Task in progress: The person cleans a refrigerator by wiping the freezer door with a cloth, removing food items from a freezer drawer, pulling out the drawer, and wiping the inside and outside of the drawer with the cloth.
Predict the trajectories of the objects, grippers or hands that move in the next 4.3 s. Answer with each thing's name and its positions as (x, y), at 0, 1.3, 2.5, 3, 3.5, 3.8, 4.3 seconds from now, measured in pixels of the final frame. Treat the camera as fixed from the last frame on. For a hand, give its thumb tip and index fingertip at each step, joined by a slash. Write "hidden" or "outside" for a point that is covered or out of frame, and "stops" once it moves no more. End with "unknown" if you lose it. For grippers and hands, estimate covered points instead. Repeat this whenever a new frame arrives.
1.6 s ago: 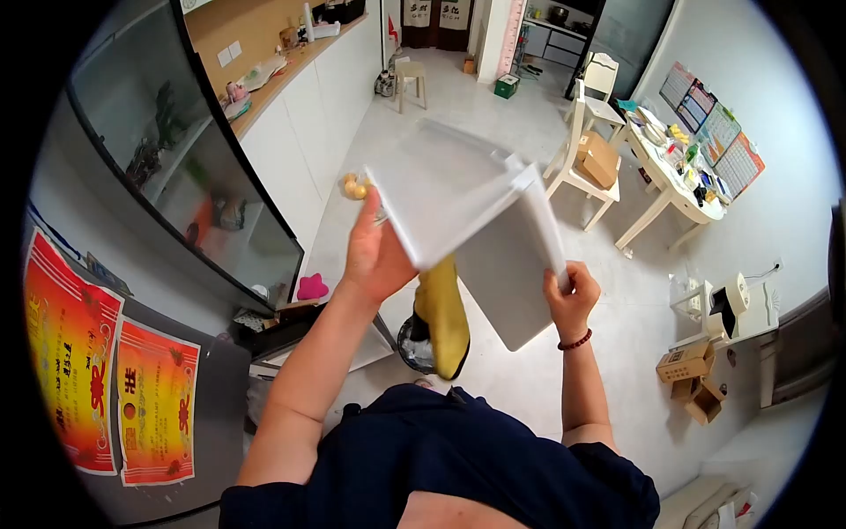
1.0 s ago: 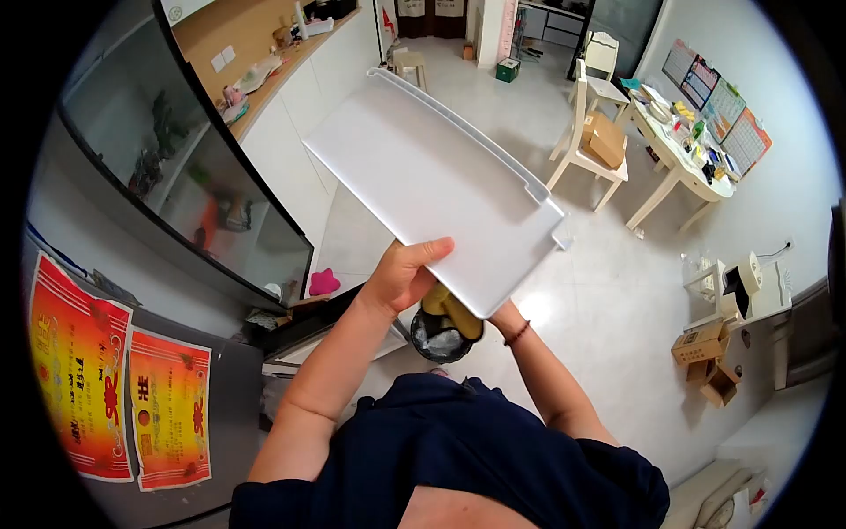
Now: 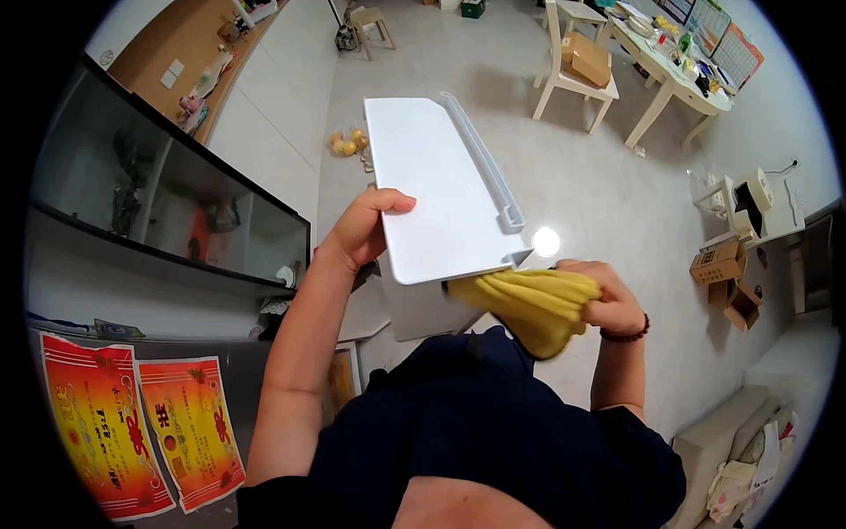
white plastic freezer drawer: (442, 202) (452, 215) (414, 161) (389, 105) (404, 148) (411, 174) (410, 196)
yellow and black cloth: (531, 304) (454, 239) (483, 65) (515, 45) (436, 238) (435, 194) (404, 196)
left hand: (410, 200)/(431, 189) (420, 241)/(437, 221) (477, 249)/(477, 199) (507, 251)/(502, 175) (379, 126)/(414, 122) (375, 146)/(434, 138) (395, 186)/(405, 167)
right hand: (582, 301)/(555, 294) (465, 244)/(430, 227) (480, 57)/(485, 38) (535, 55)/(532, 21) (459, 283)/(420, 240) (456, 220)/(412, 167) (439, 236)/(405, 190)

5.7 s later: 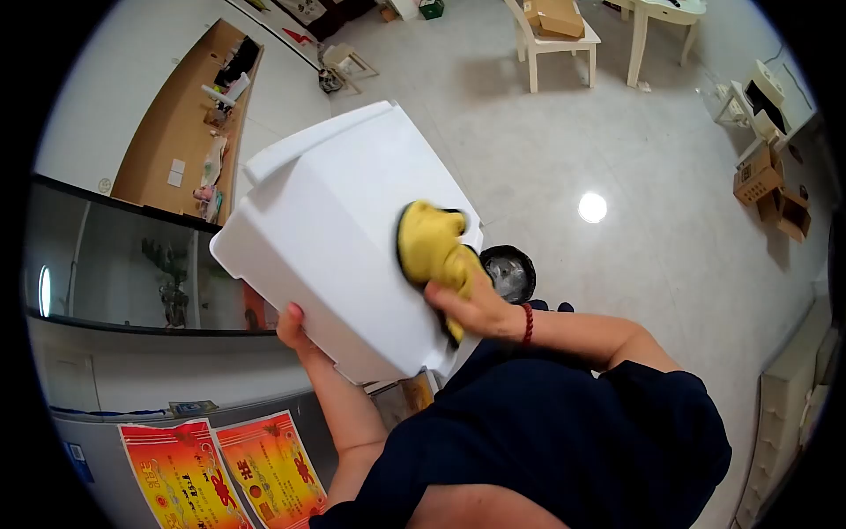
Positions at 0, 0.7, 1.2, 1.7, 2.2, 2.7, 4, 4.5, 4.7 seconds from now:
white plastic freezer drawer: (354, 245) (331, 251) (343, 247) (366, 219) (403, 257) (419, 279) (397, 352) (429, 360) (423, 351)
yellow and black cloth: (439, 254) (367, 256) (480, 208) (499, 172) (432, 135) (472, 149) (455, 320) (399, 337) (411, 287)
left hand: (289, 309)/(302, 263) (282, 321)/(290, 271) (277, 349)/(276, 298) (261, 304)/(276, 273) (385, 306)/(368, 287) (384, 337)/(365, 304) (375, 372)/(367, 354) (393, 369)/(394, 358) (369, 384)/(380, 371)
right hand: (430, 287)/(426, 252) (376, 310)/(355, 252) (471, 181)/(460, 190) (487, 155)/(477, 157) (427, 169)/(449, 185) (457, 155)/(472, 160) (483, 269)/(456, 256) (428, 379)/(408, 348) (426, 305)/(404, 277)

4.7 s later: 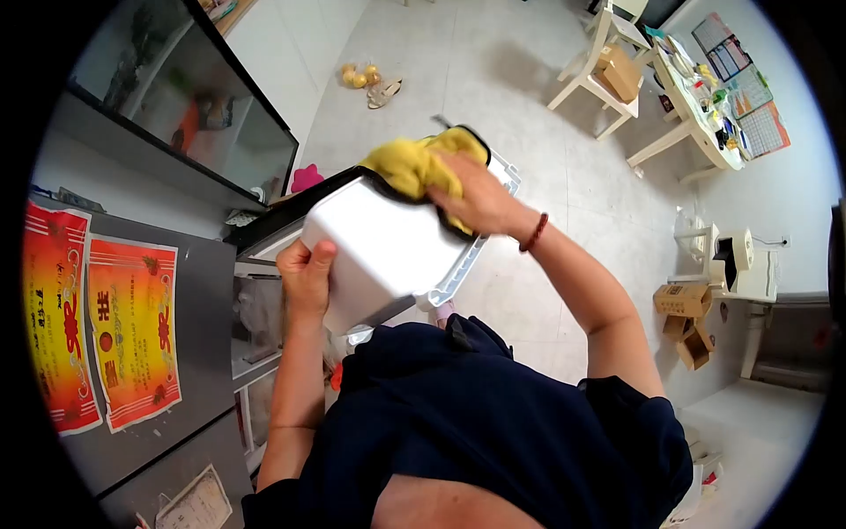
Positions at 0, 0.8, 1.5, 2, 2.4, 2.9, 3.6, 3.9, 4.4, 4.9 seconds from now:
white plastic freezer drawer: (403, 238) (398, 242) (420, 274) (418, 281) (417, 281) (424, 278) (335, 236) (334, 219) stops
yellow and black cloth: (426, 169) (486, 185) (488, 234) (483, 242) (478, 227) (495, 211) (324, 208) (326, 178) (290, 185) (323, 184)
left hand: (326, 244)/(335, 238) (375, 232)/(368, 250) (488, 307)/(468, 297) (361, 287)/(347, 287) (374, 307)/(370, 297) (387, 329)/(383, 308) (275, 259)/(271, 234) (274, 238)/(267, 211) (267, 243)/(262, 215) (266, 237)/(264, 209)
right hand: (431, 194)/(423, 157) (495, 171)/(502, 169) (487, 258)/(481, 250) (486, 267)/(476, 240) (485, 252)/(472, 226) (488, 216)/(490, 199) (352, 155)/(342, 164) (327, 145)/(339, 143) (291, 202)/(284, 193) (325, 174)/(325, 168)

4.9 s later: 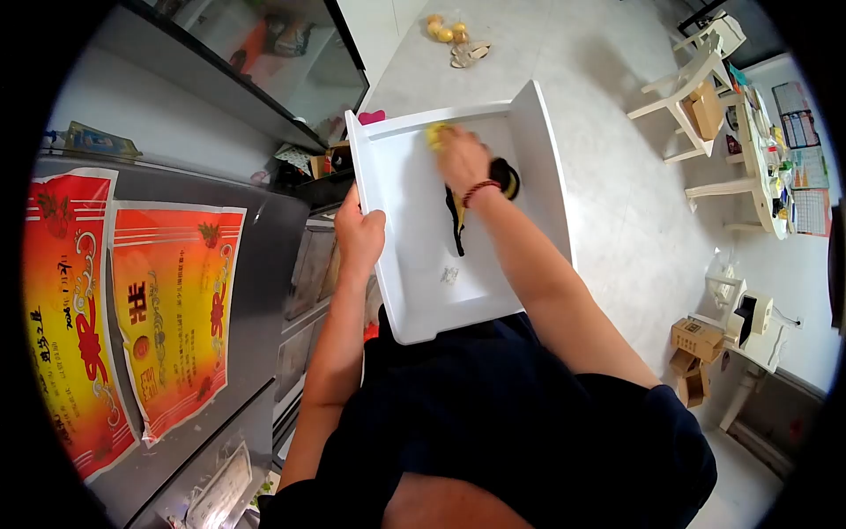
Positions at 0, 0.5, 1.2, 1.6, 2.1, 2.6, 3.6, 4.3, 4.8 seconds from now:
white plastic freezer drawer: (460, 218) (456, 218) (447, 209) (444, 207) (441, 210) (447, 209) (451, 207) (458, 211) (451, 216)
yellow and black cloth: (463, 169) (478, 165) (459, 179) (474, 161) (435, 192) (435, 192) (451, 158) (394, 162) (449, 154)
right hand: (447, 149)/(445, 140) (478, 142)/(502, 125) (449, 158)/(439, 133) (471, 125)/(501, 115) (478, 134)/(499, 110) (490, 137)/(503, 108) (464, 146)/(464, 129) (389, 161)/(387, 147) (436, 131)/(436, 139)

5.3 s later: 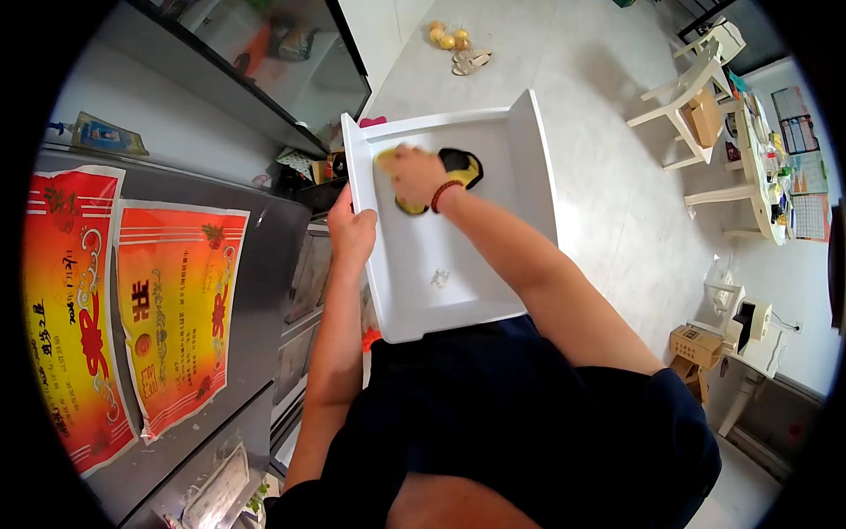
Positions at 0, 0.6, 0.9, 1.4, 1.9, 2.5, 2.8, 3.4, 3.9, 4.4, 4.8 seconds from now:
white plastic freezer drawer: (452, 222) (455, 223) (453, 221) (453, 224) (453, 222) (448, 213) (447, 213) (448, 212) (450, 217) (452, 213) (462, 206)
yellow and black cloth: (431, 175) (415, 191) (429, 216) (418, 208) (431, 191) (468, 171) (462, 178) (461, 178) (461, 173) (501, 256) (418, 258)
left hand: (366, 212)/(367, 176) (367, 210)/(366, 174) (365, 207)/(365, 175) (361, 207)/(361, 173) (365, 210)/(366, 177) (369, 211)/(371, 178) (369, 212)/(368, 178) (370, 214)/(367, 179) (365, 206)/(364, 173) (364, 201)/(363, 166) (371, 183)/(368, 141)
right hand: (398, 179)/(386, 165) (389, 169)/(377, 148) (402, 196)/(388, 193) (405, 225)/(385, 205) (420, 167)/(413, 146) (476, 148)/(496, 121) (471, 151)/(484, 128) (463, 147)/(475, 128) (469, 177)/(467, 160) (507, 244)/(502, 247) (434, 271)/(423, 265)

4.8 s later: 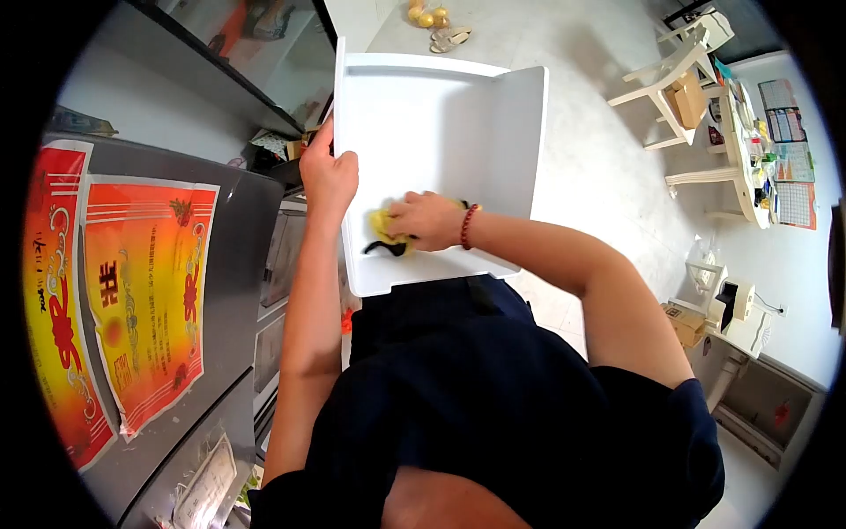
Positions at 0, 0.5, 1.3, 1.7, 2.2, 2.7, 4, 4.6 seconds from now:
white plastic freezer drawer: (439, 172) (416, 156) (403, 160) (396, 130) (396, 146) (390, 149) (391, 161) (389, 157)
yellow and black cloth: (394, 227) (443, 131) (429, 197) (445, 181) (423, 193) (416, 195) (389, 184) (346, 199)
left hand: (344, 150)/(341, 108) (323, 105)/(334, 59) (384, 67)/(387, 46) (542, 223)/(530, 237) outside (406, 253)/(392, 224) (371, 268)/(365, 257) (370, 253)/(360, 249)
right hand: (410, 242)/(399, 237) (467, 137)/(463, 110) (466, 228)/(455, 215) (467, 215)/(452, 210) (466, 216)/(448, 208) (461, 220)/(442, 208) (377, 226)/(371, 226) (301, 231)/(299, 226)

